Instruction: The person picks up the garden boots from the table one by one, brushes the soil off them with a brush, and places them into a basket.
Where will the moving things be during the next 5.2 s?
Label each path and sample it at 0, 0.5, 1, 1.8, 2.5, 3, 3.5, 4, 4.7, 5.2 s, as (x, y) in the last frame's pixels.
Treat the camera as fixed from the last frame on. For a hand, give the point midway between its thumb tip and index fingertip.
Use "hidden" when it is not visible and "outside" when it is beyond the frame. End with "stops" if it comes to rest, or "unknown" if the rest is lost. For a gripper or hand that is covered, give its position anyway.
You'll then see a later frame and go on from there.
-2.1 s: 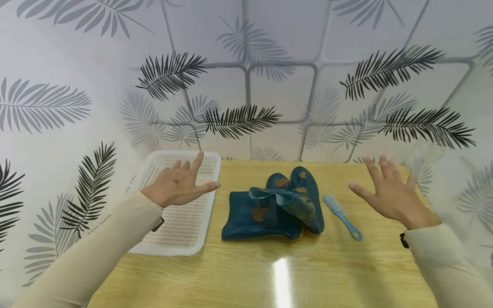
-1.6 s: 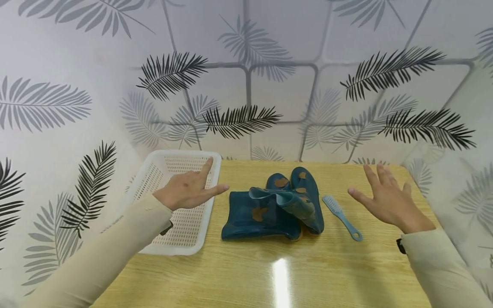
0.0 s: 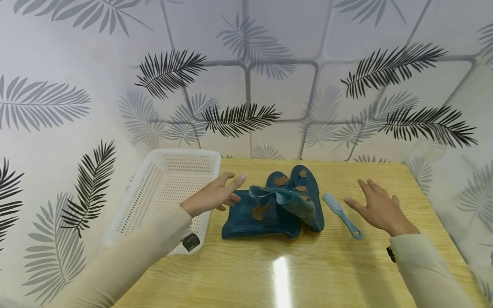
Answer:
light blue shoe brush: (342, 215) (342, 215) (342, 215) (342, 215) (340, 214) (340, 214) (340, 215) (337, 215) (338, 205) (336, 195)
left hand: (242, 173) (247, 174) (251, 177) (256, 180) (262, 181) (267, 184) stops
right hand: (344, 185) (341, 191) (336, 198) (336, 207) (339, 213) (340, 218) (340, 221) (338, 221) (340, 207) (336, 197)

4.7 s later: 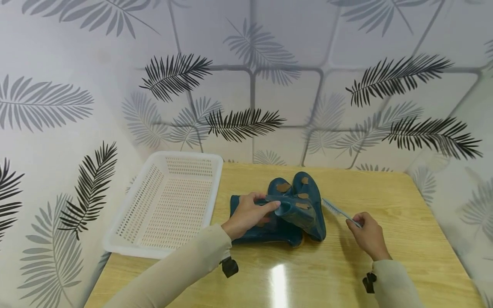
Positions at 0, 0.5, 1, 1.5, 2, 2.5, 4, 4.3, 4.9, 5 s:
teal rubber garden boot: (303, 210) (303, 210) (303, 211) (303, 210) (302, 210) (300, 211) (292, 214) stops
light blue shoe brush: (341, 213) (340, 203) (335, 201) (334, 199) (331, 196) (327, 192) (313, 207) (319, 206) stops
left hand: (272, 195) (270, 194) (271, 194) (272, 192) (272, 193) (272, 196) (263, 195) stops
right hand: (343, 215) (339, 205) (336, 202) (335, 199) (334, 197) (331, 194) (318, 203) (326, 203) stops

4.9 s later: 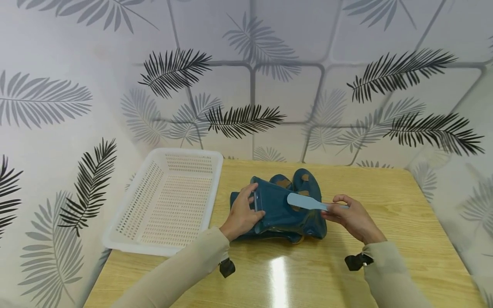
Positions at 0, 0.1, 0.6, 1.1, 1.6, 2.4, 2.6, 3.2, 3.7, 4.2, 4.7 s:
light blue shoe brush: (315, 204) (318, 205) (313, 204) (316, 199) (322, 202) (318, 200) (319, 203) (320, 203) (317, 203) (322, 201) (326, 199)
right hand: (324, 200) (327, 201) (324, 200) (327, 197) (332, 198) (330, 197) (331, 199) (331, 198) (331, 198) (336, 198) (340, 197)

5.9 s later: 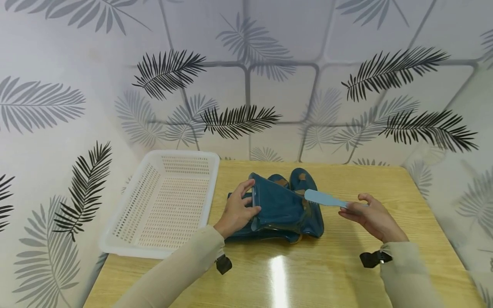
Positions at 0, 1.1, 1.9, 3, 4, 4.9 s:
teal rubber garden boot: (289, 209) (288, 209) (288, 208) (289, 202) (304, 194) (280, 203)
light blue shoe brush: (332, 200) (330, 204) (345, 214) (340, 210) (345, 202) (339, 201)
left hand: (258, 190) (258, 190) (258, 190) (265, 175) (290, 161) (262, 163)
right hand: (346, 197) (343, 202) (355, 209) (351, 207) (358, 202) (352, 201)

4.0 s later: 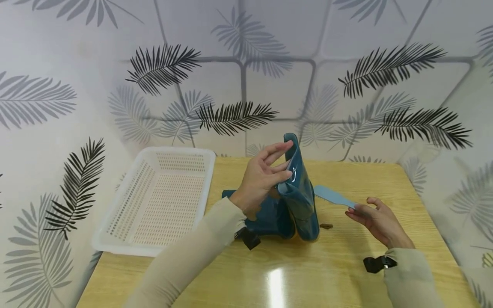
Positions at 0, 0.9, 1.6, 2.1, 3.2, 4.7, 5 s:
teal rubber garden boot: (300, 192) (275, 201) (272, 205) stops
light blue shoe brush: (340, 199) (335, 199) (316, 193) (309, 195) (319, 193) (316, 192) (311, 198)
left hand: (286, 159) (258, 160) (245, 166) (243, 166) (239, 168) stops
right hand: (353, 199) (348, 199) (329, 194) (322, 193) (331, 191) (330, 192) (324, 196)

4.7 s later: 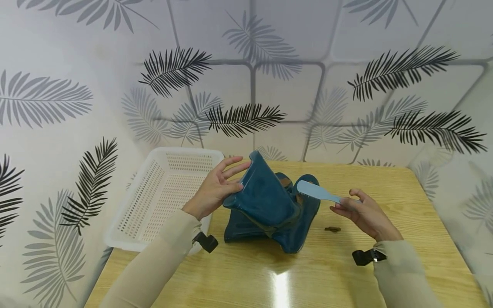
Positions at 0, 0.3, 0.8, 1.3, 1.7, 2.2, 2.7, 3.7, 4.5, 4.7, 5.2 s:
teal rubber garden boot: (277, 208) (277, 208) (278, 207) (278, 208) (277, 208) (277, 207) (277, 208) (277, 208) (285, 209) (286, 208) (286, 200)
light blue shoe brush: (324, 194) (319, 201) (325, 195) (328, 203) (319, 200) (333, 198) (339, 206) (342, 201) (342, 206) (346, 210) (346, 208)
left hand: (244, 170) (244, 170) (244, 170) (245, 171) (244, 171) (245, 170) (243, 170) (242, 170) (250, 173) (248, 173) (254, 159)
right hand: (338, 194) (332, 199) (339, 196) (342, 202) (334, 198) (346, 199) (350, 204) (353, 205) (353, 208) (356, 212) (357, 211)

